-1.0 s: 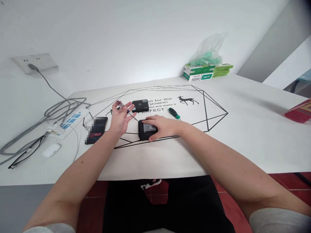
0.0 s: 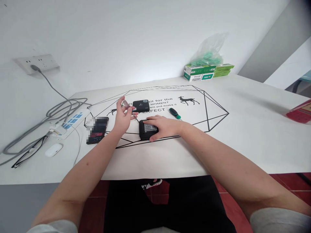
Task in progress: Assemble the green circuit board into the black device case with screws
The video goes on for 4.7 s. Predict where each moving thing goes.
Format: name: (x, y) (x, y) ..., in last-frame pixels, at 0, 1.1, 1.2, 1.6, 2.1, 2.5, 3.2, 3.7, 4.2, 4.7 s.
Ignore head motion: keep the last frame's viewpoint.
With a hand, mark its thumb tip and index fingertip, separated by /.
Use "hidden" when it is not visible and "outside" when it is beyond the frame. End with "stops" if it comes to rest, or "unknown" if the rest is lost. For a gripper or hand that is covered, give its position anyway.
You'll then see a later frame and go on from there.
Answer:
small pink-and-blue screwdriver: (129, 109) (128, 115) (130, 117) (133, 119) (126, 119) stops
black case cover with metal plate: (149, 129) (150, 130) (150, 131) (150, 131) (150, 130) (152, 125) (157, 116) (153, 135) (151, 139) (151, 139)
black device case shell: (149, 132) (149, 134) (149, 134) (149, 133) (149, 133) (151, 130) (155, 128) (148, 120) stops
green circuit board: hidden hidden hidden hidden hidden hidden (154, 127) (147, 120) (148, 120) (149, 122)
left hand: (132, 108)/(124, 98) (131, 113)/(124, 107) (134, 114)/(127, 108) (138, 118)/(133, 111) (129, 120)/(127, 113) (150, 139)/(150, 118) (149, 136)/(147, 120) (145, 128)/(142, 116) stops
right hand: (150, 142)/(143, 122) (154, 143)/(142, 125) (156, 143)/(142, 126) (155, 144)/(142, 126) (150, 141)/(141, 125) (151, 135)/(146, 121) (156, 118)/(146, 106) (162, 142)/(157, 128) (152, 132)/(153, 126) (144, 123)/(142, 123)

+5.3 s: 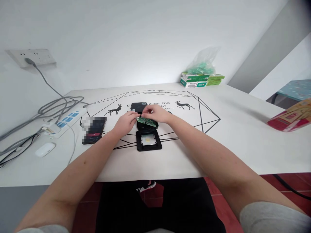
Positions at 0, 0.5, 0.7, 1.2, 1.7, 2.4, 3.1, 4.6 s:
green-and-black screwdriver: (178, 117) (180, 117) hidden hidden hidden (164, 106) (148, 114) (146, 117)
black device case shell: (147, 125) (147, 125) (147, 125) (147, 121) (146, 120) (143, 118) stops
green circuit board: (147, 121) (147, 116) (148, 116) (166, 116) (163, 118) (157, 117) stops
left hand: (135, 119)/(140, 117) (133, 116)/(139, 114) (134, 116)/(140, 114) (142, 128)/(138, 126) (141, 126)/(138, 118) (146, 148)/(140, 138) (148, 146)/(142, 137) (148, 147)/(143, 136)
right hand: (143, 115)/(144, 116) (174, 117)/(177, 113) (158, 107)/(163, 111) (166, 109)/(168, 106) (167, 112)/(167, 111) (162, 102)/(162, 94) (145, 114)/(143, 103) (143, 114)/(143, 107)

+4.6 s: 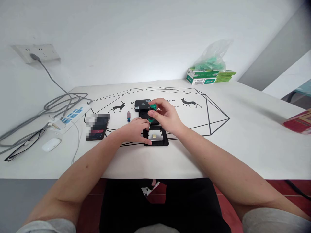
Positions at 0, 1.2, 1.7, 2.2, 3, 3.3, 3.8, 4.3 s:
green-and-black screwdriver: (152, 115) (152, 113) (152, 113) (152, 114) (153, 113) (152, 113) (158, 107) (160, 107)
left hand: (152, 145)/(147, 134) (152, 144)/(152, 122) (151, 144)/(153, 123) (152, 144)/(152, 122) (152, 144)/(152, 123) (152, 144)/(154, 122) (148, 133)/(149, 130) (146, 124)/(146, 127)
right hand: (148, 111)/(148, 104) (155, 108)/(148, 102) (149, 113)/(154, 106) (160, 108)/(150, 105) (160, 108)/(149, 103) (151, 111)/(152, 104) (154, 107)/(160, 96) (155, 106)/(162, 96)

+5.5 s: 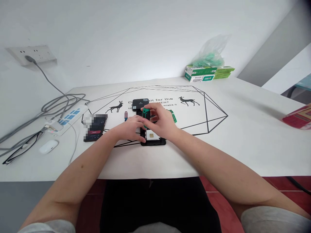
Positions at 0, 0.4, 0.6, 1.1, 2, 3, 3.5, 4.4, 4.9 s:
right hand: (141, 120)/(143, 109) (141, 120)/(143, 108) (141, 120)/(143, 109) (139, 122)/(142, 111) (150, 112)/(143, 115) (142, 121)/(148, 113) (153, 110)/(140, 112) (152, 111)/(144, 112) (148, 115)/(142, 108)

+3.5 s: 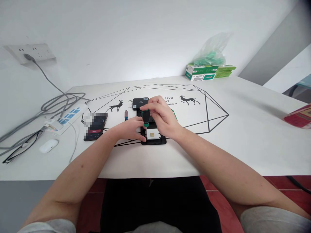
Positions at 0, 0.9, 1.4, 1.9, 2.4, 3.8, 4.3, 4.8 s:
green-and-black screwdriver: (146, 118) (146, 118) (147, 116) (145, 117) (153, 110) (157, 105) (158, 109) (158, 109)
left hand: (146, 141)/(146, 130) (146, 142)/(146, 131) (146, 141)/(146, 131) (146, 141)/(146, 131) (143, 139)/(143, 135) (131, 115)/(134, 115) (149, 143)/(145, 134) (148, 142)/(142, 133)
right hand: (154, 109)/(140, 111) (152, 110)/(144, 111) (148, 114)/(142, 107) (144, 117)/(143, 109) (150, 108)/(154, 98) (155, 103)/(160, 96) (154, 108)/(155, 102) (154, 109)/(156, 102)

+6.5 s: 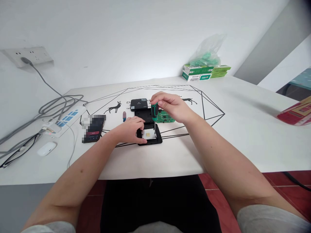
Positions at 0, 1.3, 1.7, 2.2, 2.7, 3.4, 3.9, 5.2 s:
green-and-black screwdriver: (155, 112) (155, 111) (153, 111) (154, 111) (155, 111) (154, 110) (154, 103) (177, 111)
left hand: (146, 143)/(140, 134) (146, 143)/(141, 135) (146, 142)/(141, 135) (146, 142)/(141, 135) (146, 142)/(141, 135) (146, 143)/(141, 135) (143, 126)/(141, 129) (143, 135)/(142, 122)
right hand: (156, 104)/(152, 105) (154, 108)/(150, 103) (152, 104)/(153, 103) (156, 103)/(150, 104) (148, 109)/(157, 100) (150, 107)/(153, 99) (153, 99)/(158, 92) (150, 125)/(152, 122)

